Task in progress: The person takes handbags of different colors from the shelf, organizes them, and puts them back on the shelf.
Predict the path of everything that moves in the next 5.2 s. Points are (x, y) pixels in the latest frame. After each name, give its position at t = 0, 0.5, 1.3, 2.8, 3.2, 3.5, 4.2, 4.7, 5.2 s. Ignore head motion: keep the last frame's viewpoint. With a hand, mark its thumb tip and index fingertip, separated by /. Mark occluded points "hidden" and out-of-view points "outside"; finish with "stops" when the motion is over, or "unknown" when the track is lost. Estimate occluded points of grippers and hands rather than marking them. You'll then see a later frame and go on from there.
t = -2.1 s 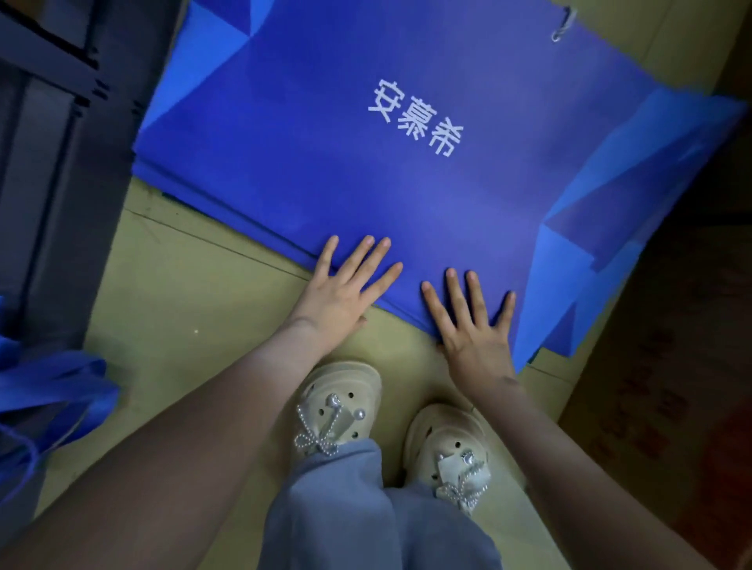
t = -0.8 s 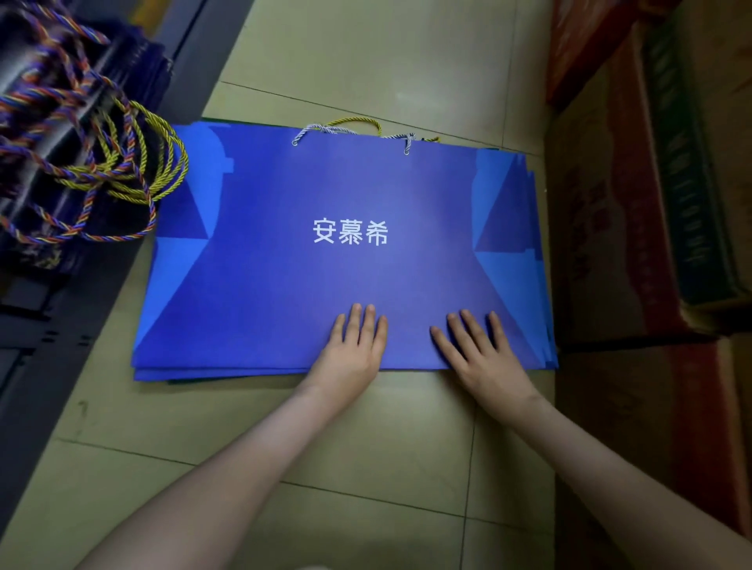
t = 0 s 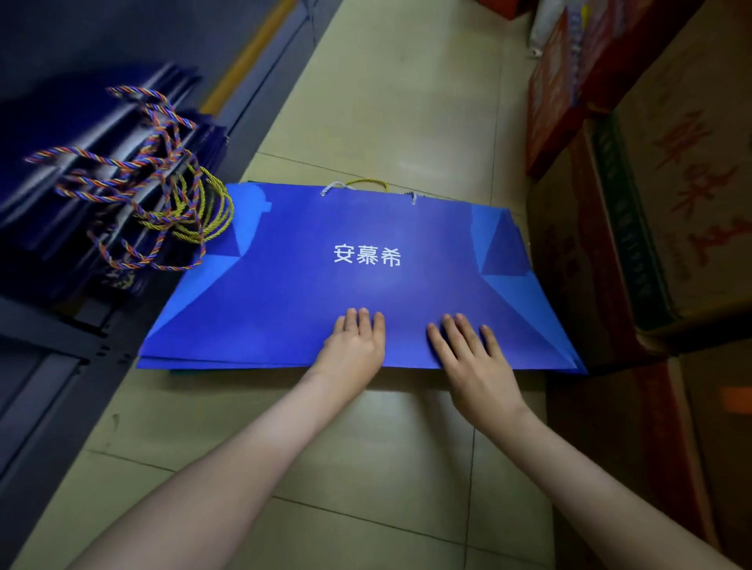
stack of blue and green paper gift bags: (364, 273) (365, 274) (359, 319) (337, 360) (339, 399) (336, 387) (339, 423) stops
left hand: (354, 342)/(350, 339) (355, 329)/(368, 320) (357, 408)/(354, 394) (299, 450)/(316, 416) (355, 396)/(361, 350) (374, 337)/(389, 263) (374, 370)/(374, 306) (386, 356)/(378, 310) (402, 363)/(409, 321)
right hand: (466, 377)/(443, 333) (471, 300)/(429, 268) (481, 422)/(455, 368) (408, 482)/(402, 460) (443, 370)/(443, 311) (439, 356)/(445, 274) (444, 385)/(436, 316) (439, 368)/(444, 338) (466, 395)/(455, 332)

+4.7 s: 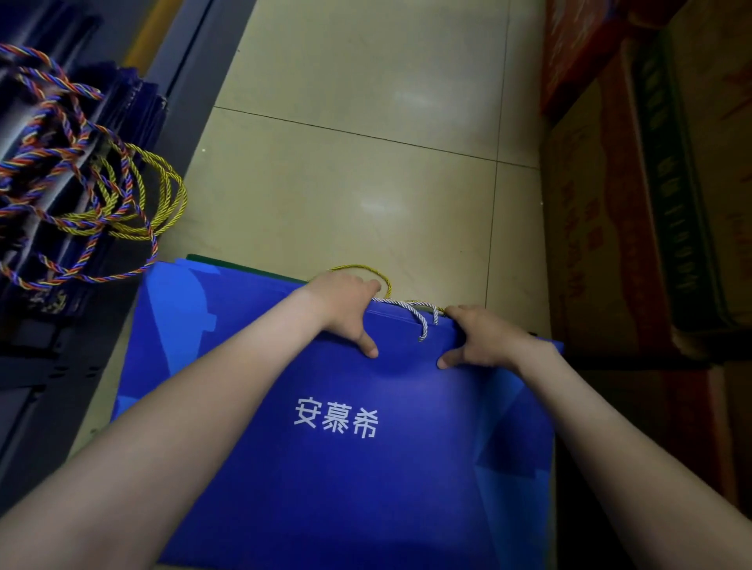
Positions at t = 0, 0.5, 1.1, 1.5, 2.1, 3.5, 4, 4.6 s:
stack of blue and green paper gift bags: (334, 425) (324, 465) outside hidden hidden hidden hidden hidden
left hand: (377, 355)/(368, 299) (389, 396)/(398, 336) outside unknown
right hand: (437, 363)/(442, 325) (467, 425)/(453, 342) outside unknown

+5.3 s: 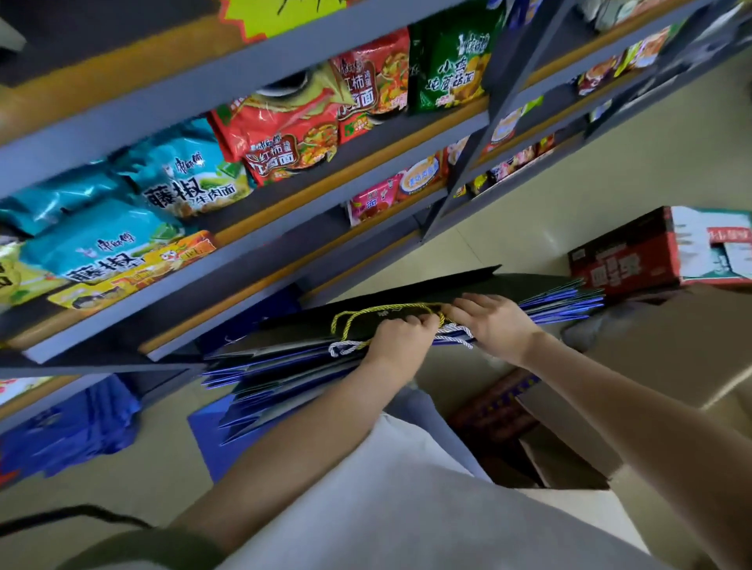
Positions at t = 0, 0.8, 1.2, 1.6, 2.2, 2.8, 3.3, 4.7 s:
stack of blue and green paper gift bags: (394, 331) (362, 301) (355, 277) (343, 263) (332, 261) (321, 257) (328, 264) hidden
blue paper gift bag with white handles: (223, 433) (223, 433) (223, 433) (223, 433) (223, 433) (223, 433) (223, 433) (256, 464)
left hand: (404, 362)/(414, 341) (373, 306)/(380, 298) (360, 290)/(368, 273) (349, 276)/(351, 258) (350, 292)/(345, 288) (351, 294)/(343, 268) (311, 293)/(296, 277) (291, 429)/(270, 442)
right hand: (471, 335)/(446, 307) (406, 295)/(397, 286) (390, 276)/(382, 270) (377, 272)/(367, 264) (374, 280)/(367, 276) (369, 292)/(351, 262) (312, 291)/(289, 278) (283, 406)/(281, 424)

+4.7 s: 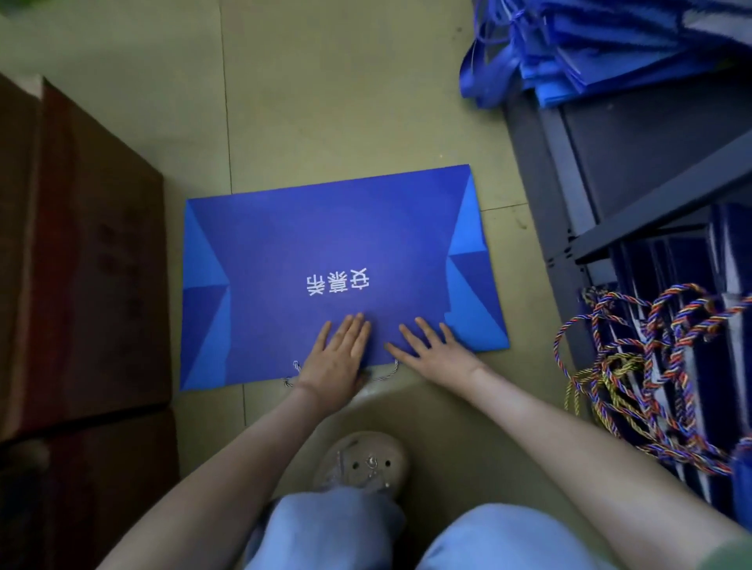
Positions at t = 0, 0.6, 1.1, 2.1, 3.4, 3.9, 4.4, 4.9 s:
blue paper gift bag with white handles: (338, 276) (327, 256) (390, 217) (400, 438) outside outside outside outside
left hand: (371, 363)/(364, 313) (340, 309)/(350, 285) (429, 374)/(446, 315) outside/(425, 488) outside outside outside outside
right hand: (422, 356)/(387, 338) (434, 300)/(394, 249) (627, 393)/(559, 313) outside/(580, 537) outside outside outside outside

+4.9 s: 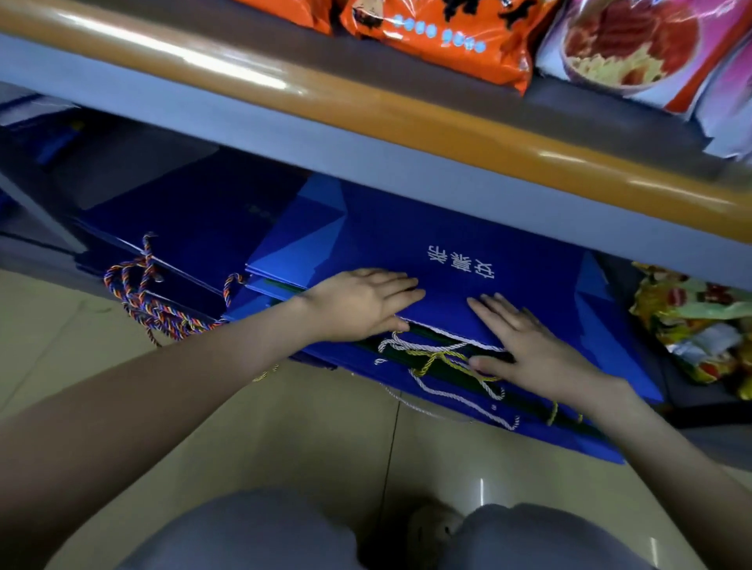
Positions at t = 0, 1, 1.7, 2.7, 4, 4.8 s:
stack of blue and green paper gift bags: (452, 378) (414, 331) (376, 345) (475, 368) stops
blue paper gift bag with white handles: (458, 268) (466, 271) (489, 278) (495, 284) (495, 284) (507, 278)
left hand: (404, 322)/(408, 290) (344, 322)/(351, 269) (300, 373)/(297, 293) (244, 321)/(248, 273) (308, 338)/(287, 247) (334, 304)/(370, 297)
right hand: (466, 356)/(469, 293) (458, 356)/(434, 300) (364, 385)/(387, 280) (359, 349)/(311, 292) (351, 363)/(339, 293) (518, 328)/(512, 299)

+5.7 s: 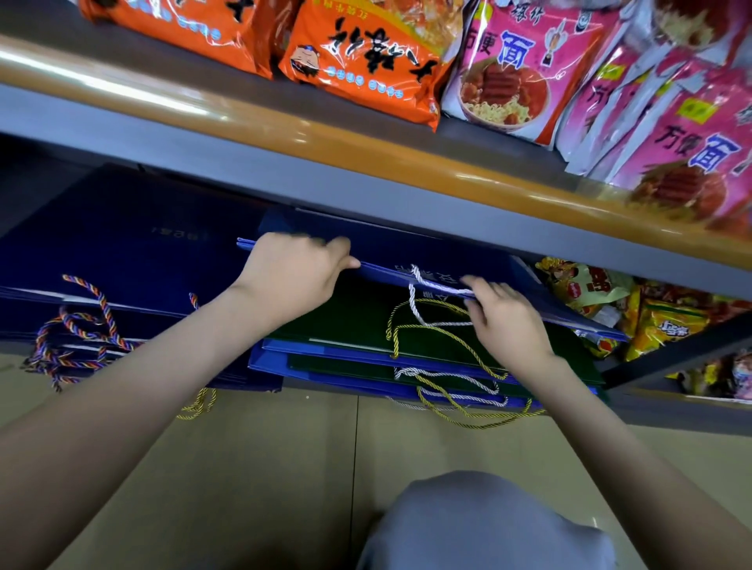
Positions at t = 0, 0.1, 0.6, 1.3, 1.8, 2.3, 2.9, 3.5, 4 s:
blue paper gift bag with white handles: (429, 270) (429, 268) (413, 271) (412, 267) (450, 280) (423, 260) (443, 272) (439, 294) (429, 291)
left hand: (351, 255)/(320, 264) (350, 254)/(322, 264) (332, 289)/(398, 261) (343, 294)/(396, 266) (441, 342)/(426, 299) (360, 268)/(377, 247) (383, 305)/(384, 301) (365, 351)/(357, 325) (351, 345)/(360, 303)
right hand: (470, 303)/(468, 281) (480, 298)/(479, 279) (459, 332)/(455, 320) (451, 329)/(449, 295) (517, 323)/(484, 275) (461, 327)/(464, 296) (451, 325)/(455, 267) (448, 361)/(430, 327) (424, 362)/(413, 321)

